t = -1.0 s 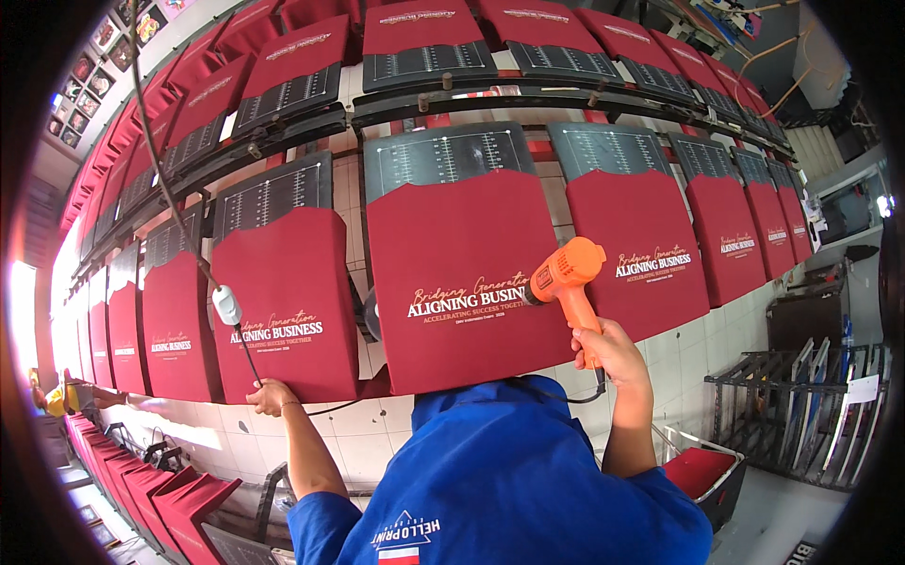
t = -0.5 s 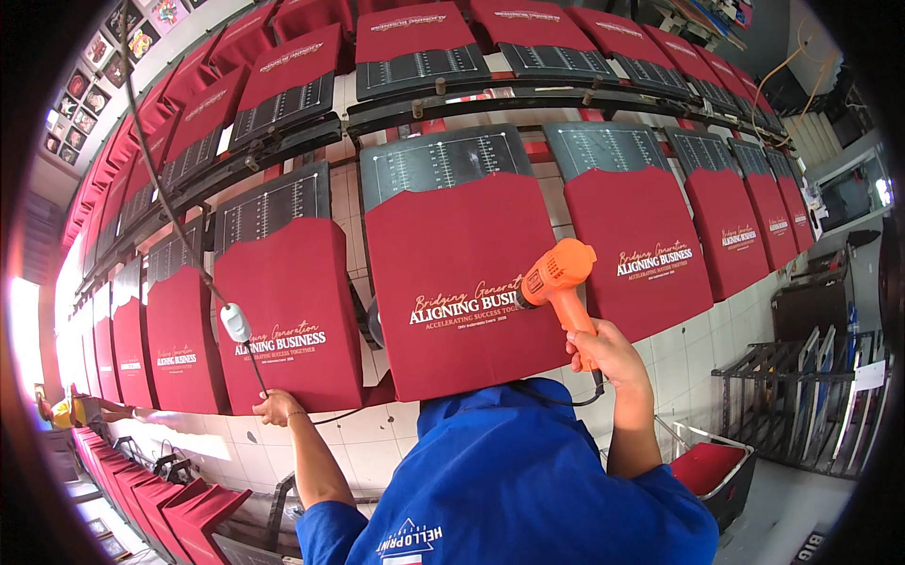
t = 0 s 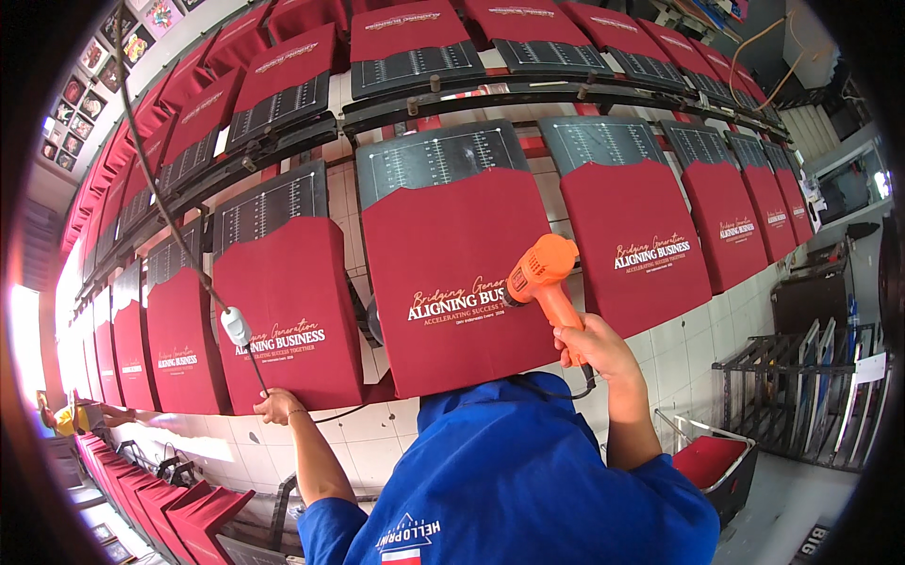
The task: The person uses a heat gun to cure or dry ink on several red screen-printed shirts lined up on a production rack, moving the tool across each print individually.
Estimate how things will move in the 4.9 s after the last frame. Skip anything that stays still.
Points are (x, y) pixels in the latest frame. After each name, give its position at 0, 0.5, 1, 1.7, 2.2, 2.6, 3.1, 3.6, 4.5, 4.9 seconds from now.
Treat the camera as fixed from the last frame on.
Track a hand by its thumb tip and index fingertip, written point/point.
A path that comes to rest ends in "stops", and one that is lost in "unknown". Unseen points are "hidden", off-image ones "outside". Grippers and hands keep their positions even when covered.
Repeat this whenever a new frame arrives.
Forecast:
orange heat gun: (546, 275) (539, 275) (530, 275) (521, 277) (505, 282) (494, 279) (483, 287) (471, 293) (459, 291) (452, 290)
right hand: (555, 329)/(555, 333) (550, 328)/(550, 332) (543, 331)/(542, 331) (527, 335)/(527, 335) (512, 338)/(513, 340) (499, 333)/(502, 337) (490, 342)/(494, 345) (480, 350)/(483, 351) (469, 346)/(474, 349) (462, 346)/(468, 348)

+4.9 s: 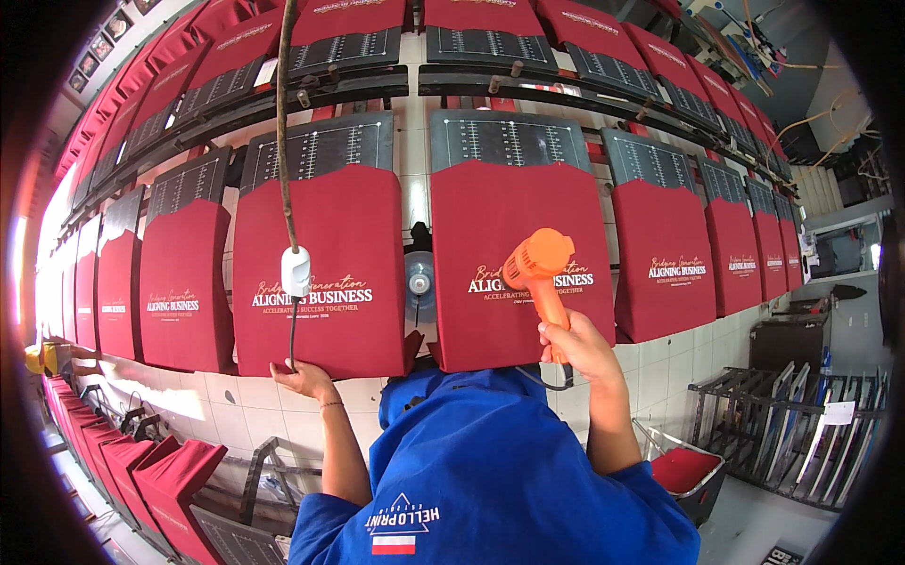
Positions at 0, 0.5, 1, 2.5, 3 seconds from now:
orange heat gun: (540, 268) (528, 268) (520, 269) (494, 274) (555, 278)
right hand: (544, 323)/(544, 326) (537, 324)/(535, 326) (532, 326)/(531, 328) (507, 333)/(508, 334) (555, 335)/(553, 336)

